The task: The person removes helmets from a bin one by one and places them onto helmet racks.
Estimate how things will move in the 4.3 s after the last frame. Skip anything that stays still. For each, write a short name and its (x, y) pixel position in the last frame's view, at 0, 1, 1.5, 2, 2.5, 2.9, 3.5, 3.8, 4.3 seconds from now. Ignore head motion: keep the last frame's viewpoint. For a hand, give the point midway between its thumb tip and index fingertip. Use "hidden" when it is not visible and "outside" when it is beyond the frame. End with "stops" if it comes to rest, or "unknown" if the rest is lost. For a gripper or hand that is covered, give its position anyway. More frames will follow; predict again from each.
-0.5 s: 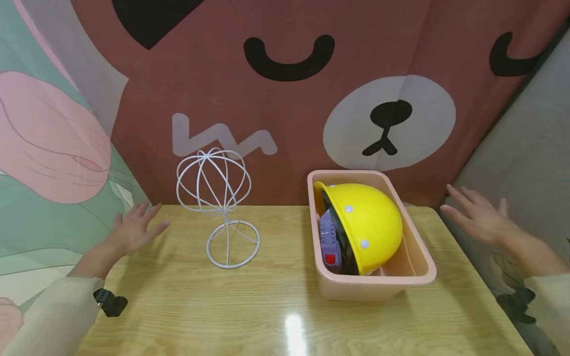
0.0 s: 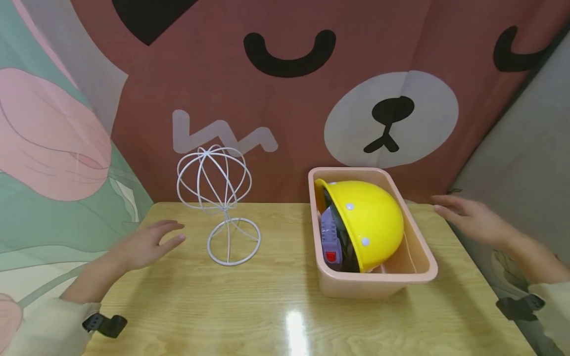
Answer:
yellow hard hat: (363, 224) (363, 224) (363, 224) (363, 224) (363, 224) (364, 224) (365, 224) (366, 221) (366, 205)
left hand: (186, 232) (283, 216) (310, 191) (325, 191) (343, 199) (344, 202) (345, 202) (343, 199) (332, 178)
right hand: (436, 203) (412, 216) stops

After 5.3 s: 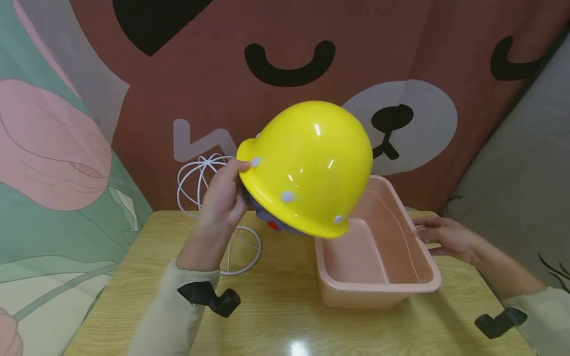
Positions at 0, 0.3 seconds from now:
yellow hard hat: (307, 170) (279, 164)
left hand: (257, 158) (227, 155)

